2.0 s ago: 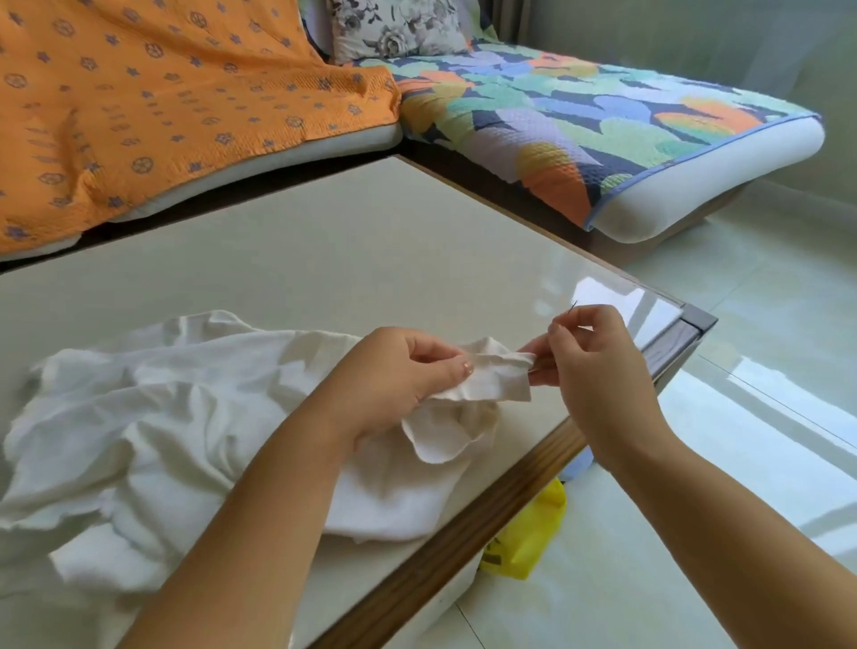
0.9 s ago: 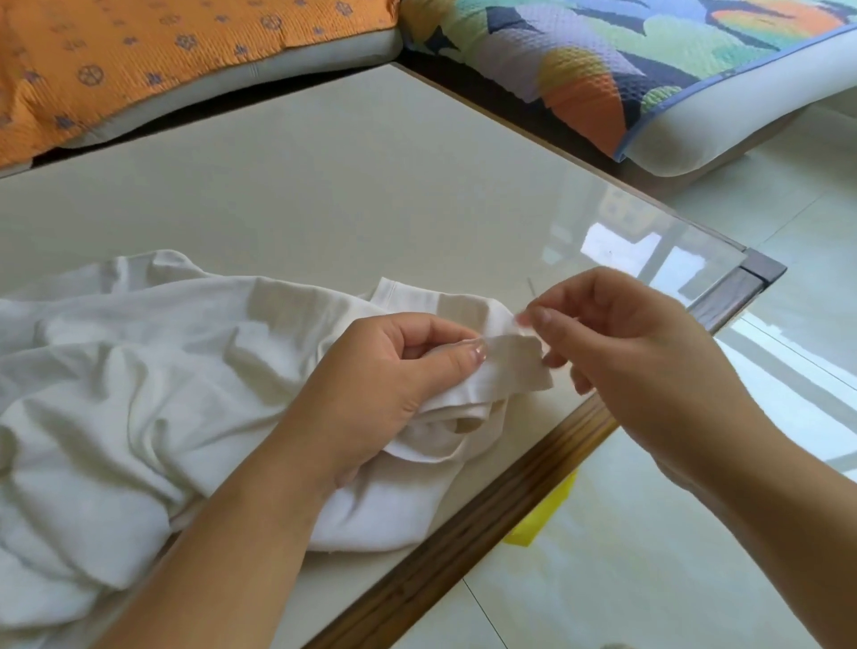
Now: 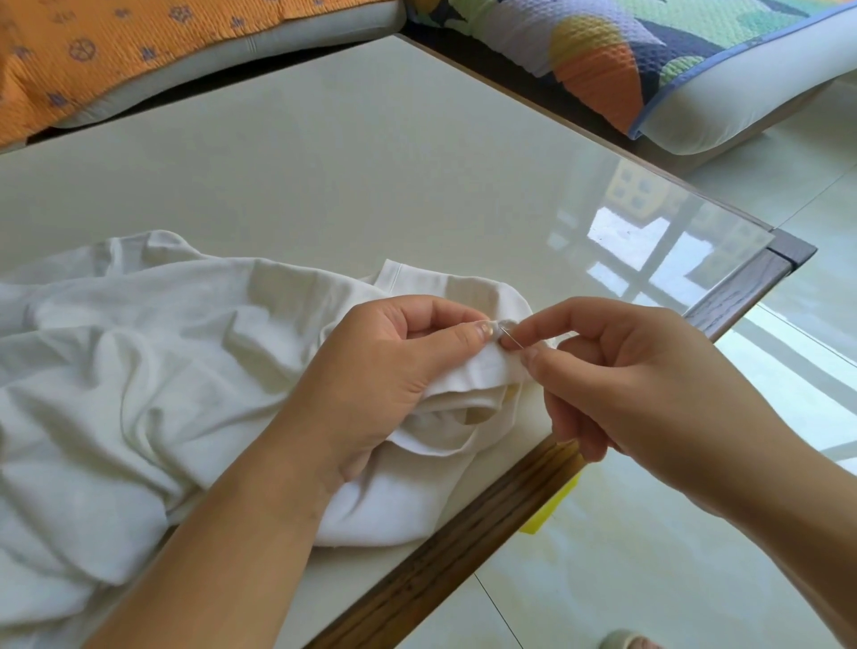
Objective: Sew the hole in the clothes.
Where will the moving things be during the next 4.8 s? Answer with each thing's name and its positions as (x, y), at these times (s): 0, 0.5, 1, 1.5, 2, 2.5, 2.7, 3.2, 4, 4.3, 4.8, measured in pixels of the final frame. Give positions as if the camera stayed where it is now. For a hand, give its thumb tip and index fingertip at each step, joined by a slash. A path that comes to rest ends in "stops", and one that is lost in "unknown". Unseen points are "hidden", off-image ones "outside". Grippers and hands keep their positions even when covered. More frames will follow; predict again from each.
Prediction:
white shirt: (221, 395) (217, 397) (215, 398) (217, 397) (210, 400) stops
sewing needle with white thread: (510, 337) (508, 338) (506, 339) (505, 329) (513, 303) (584, 207) (593, 205) hidden hidden hidden hidden
left hand: (488, 333)/(499, 336) (484, 332)/(492, 331) (484, 333)/(492, 332) (501, 344)/(507, 344) (497, 344)/(528, 324) (513, 359)/(520, 346) (505, 364)/(514, 351) (504, 368)/(517, 356) stops
right hand: (533, 351)/(509, 357) (528, 348)/(503, 358) (524, 347)/(499, 357) (514, 330)/(511, 356) (509, 314)/(501, 322) (568, 212)/(557, 224) (591, 210)/(584, 215) (559, 241)/(550, 238) (517, 331)/(524, 346) (586, 230)/(575, 245) (510, 346)/(505, 349)

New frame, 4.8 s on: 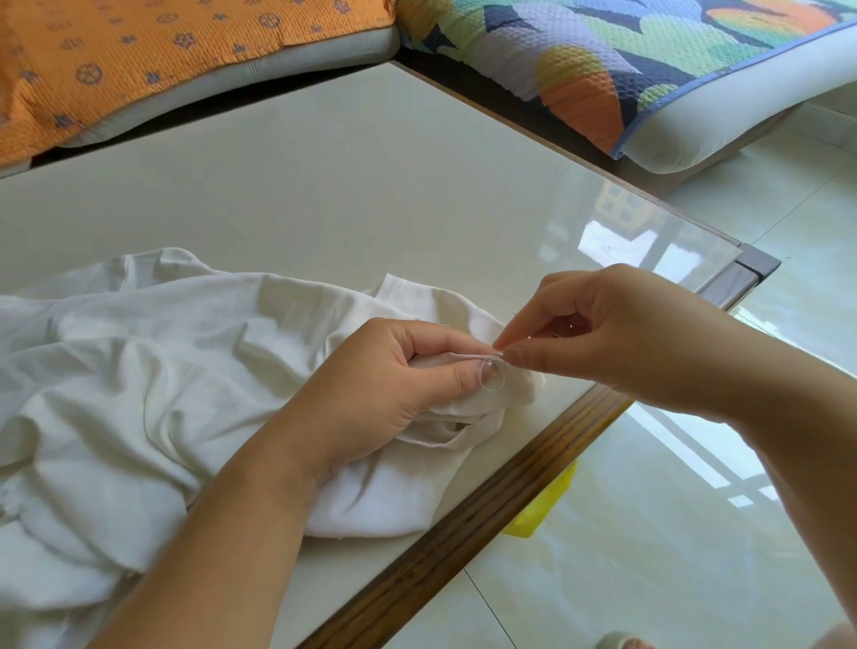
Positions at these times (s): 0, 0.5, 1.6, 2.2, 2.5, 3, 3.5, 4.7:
sewing needle with white thread: hidden hidden hidden (495, 317) (490, 333) (492, 345) (492, 348) (477, 328)
left hand: (493, 373)/(506, 364) (495, 372)/(506, 366) (474, 352)/(485, 346) (478, 353)/(486, 350) (471, 349)/(484, 347) (470, 350)/(482, 354) (471, 349)/(482, 354) (472, 341)/(487, 345)
right hand: (499, 350)/(495, 353) (565, 240)/(556, 255) (548, 297)/(513, 302) (516, 317)/(496, 328) (518, 328)/(497, 341) (520, 336)/(496, 347) (521, 339)/(497, 351) (501, 333)/(505, 314)

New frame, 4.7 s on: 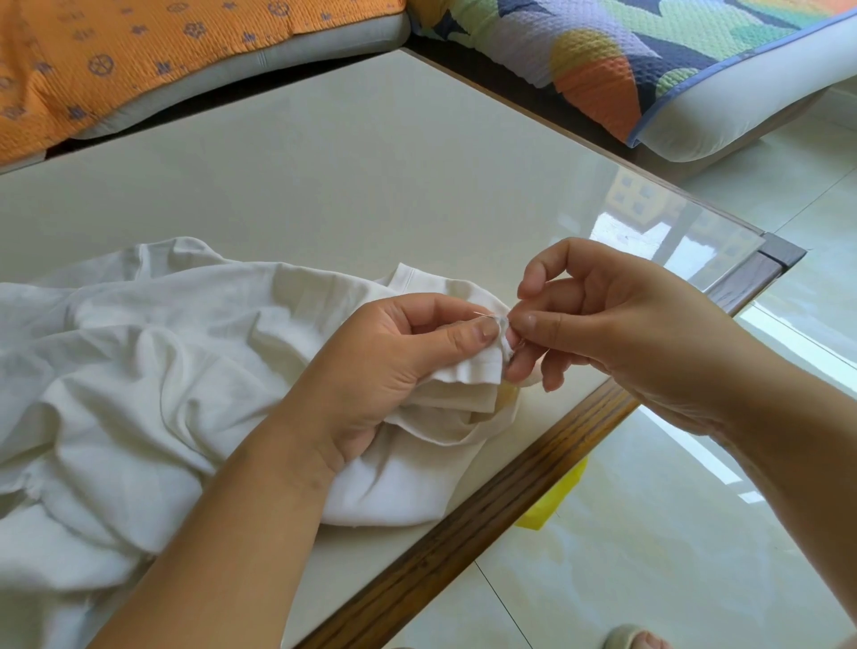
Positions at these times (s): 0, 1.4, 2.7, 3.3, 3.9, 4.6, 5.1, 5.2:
sewing needle with white thread: (493, 317) (600, 205) hidden (528, 274) hidden hidden (546, 250) (539, 243)
left hand: (489, 330)/(503, 334) (507, 348)/(519, 345) (504, 350)/(519, 349) (505, 352)/(518, 352) (504, 356)/(517, 355) (507, 355)/(517, 354) (508, 352)/(518, 352) (505, 346)/(518, 347)
right hand: (518, 323)/(523, 304) (612, 184)/(586, 198) (559, 243)/(544, 249) (518, 306)/(510, 317) (623, 198)/(599, 198) (522, 308)/(497, 315) (527, 275)/(517, 291) (526, 276)/(512, 291)

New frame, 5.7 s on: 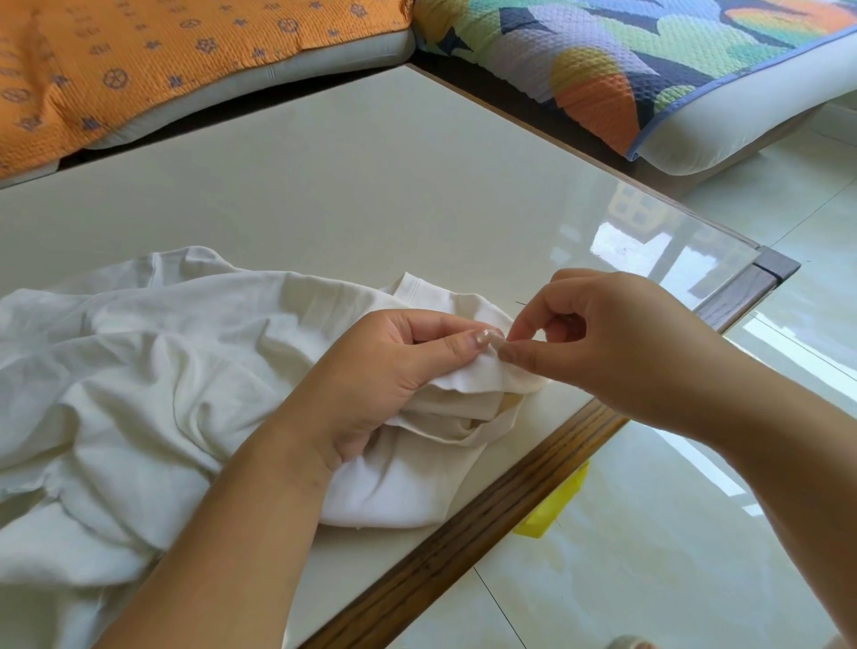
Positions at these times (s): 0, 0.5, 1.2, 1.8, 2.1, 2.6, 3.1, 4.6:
sewing needle with white thread: (522, 304) (507, 313) (487, 325) (486, 328) (483, 331) (492, 337) (497, 313) (513, 290)
left hand: (482, 342)/(502, 345) (473, 340)/(485, 338) (469, 330)/(481, 333) (469, 331)/(475, 330) (474, 333)/(475, 328) (485, 347)/(488, 343) (483, 349)/(502, 329) (493, 361)/(507, 349)
right hand: (495, 344)/(516, 351) (564, 296)/(524, 307) (507, 337)/(496, 348) (515, 337)/(490, 343) (513, 341)/(488, 346) (509, 337)/(494, 350) (499, 324)/(500, 331) (540, 311)/(498, 335)

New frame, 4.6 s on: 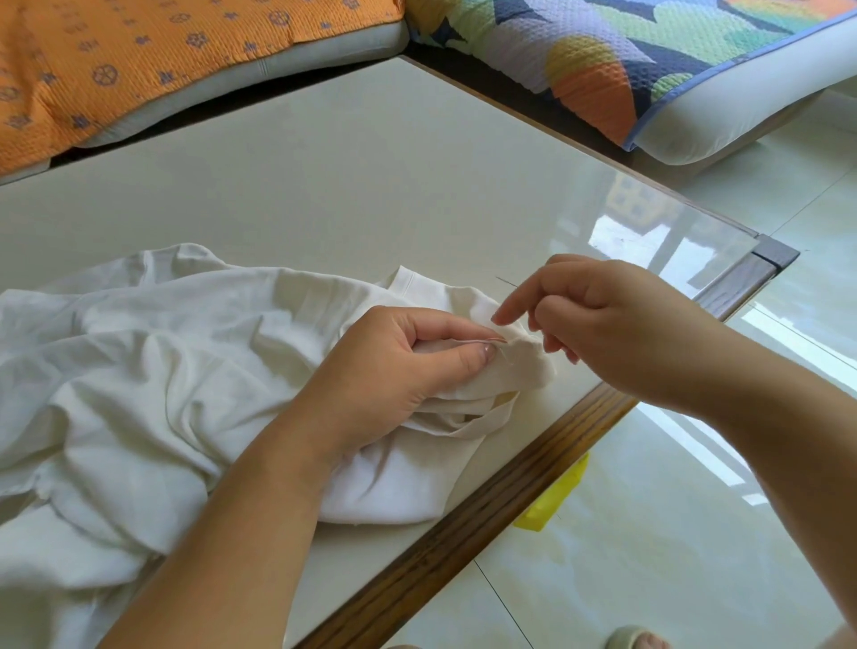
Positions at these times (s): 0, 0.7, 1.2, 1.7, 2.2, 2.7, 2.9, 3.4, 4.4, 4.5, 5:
sewing needle with white thread: (509, 282) (508, 294) (549, 261) (499, 289) (540, 262) (575, 238) hidden hidden (526, 286) (524, 269) (487, 297)
left hand: (489, 354)/(503, 343) (492, 355)/(506, 343) (497, 358)/(506, 348) (494, 359)/(505, 347) (496, 358)/(507, 350) (495, 359)/(506, 350) (494, 359)/(505, 349) (492, 359)/(505, 351) (477, 352)/(489, 341) (480, 354)/(490, 342) (479, 353)/(483, 344)
right hand: (536, 303)/(494, 328) (509, 333)/(511, 341) (549, 263)/(549, 281) (515, 325)/(488, 329) (560, 261)/(547, 271) (568, 246)/(537, 249) (522, 296)/(495, 308) (524, 304)/(518, 322) (538, 303)/(505, 322) (553, 294)/(505, 305) (529, 298)/(503, 310)

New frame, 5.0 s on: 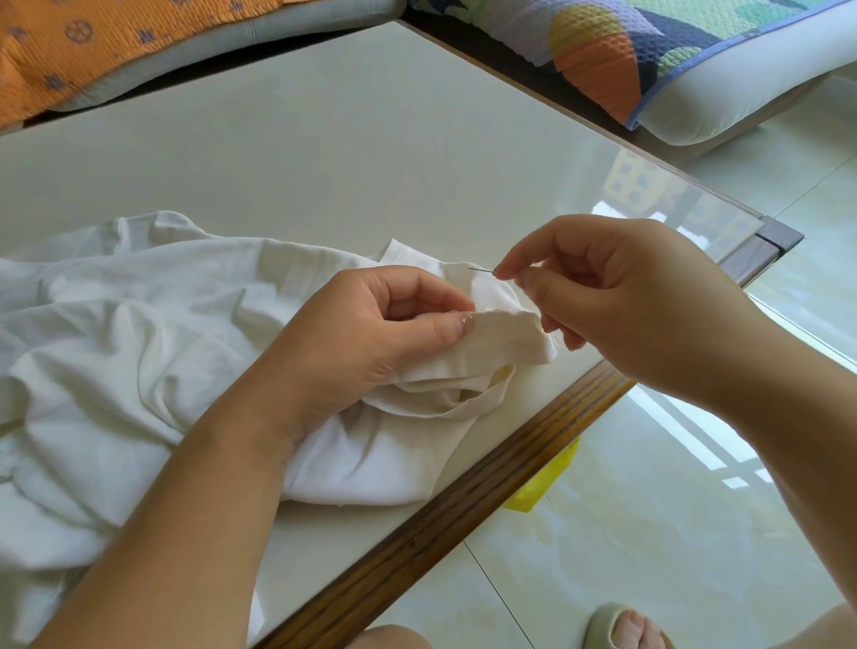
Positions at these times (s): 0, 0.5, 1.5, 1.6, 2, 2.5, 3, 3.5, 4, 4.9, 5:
sewing needle with white thread: (482, 270) (489, 297) (487, 320) (485, 322) (476, 316) (474, 302) (596, 189) (636, 153) (494, 275) (502, 252) (492, 272)
left hand: (472, 329)/(477, 321) (463, 330)/(472, 326) (466, 326)/(473, 324) (470, 327)/(475, 324) (471, 324)/(483, 314) (487, 328)/(484, 333) (494, 329)/(499, 325) (489, 331)/(499, 331) (490, 335)/(506, 333) stops
right hand: (527, 273)/(498, 284) (524, 281)/(507, 297) (517, 302)/(498, 319) (513, 306)/(495, 324) (502, 311)/(489, 325) (482, 312)/(483, 323) (566, 204)/(553, 199) (620, 179)/(616, 175) (506, 305)/(477, 320) (522, 287)/(480, 286) (507, 312)/(471, 308)

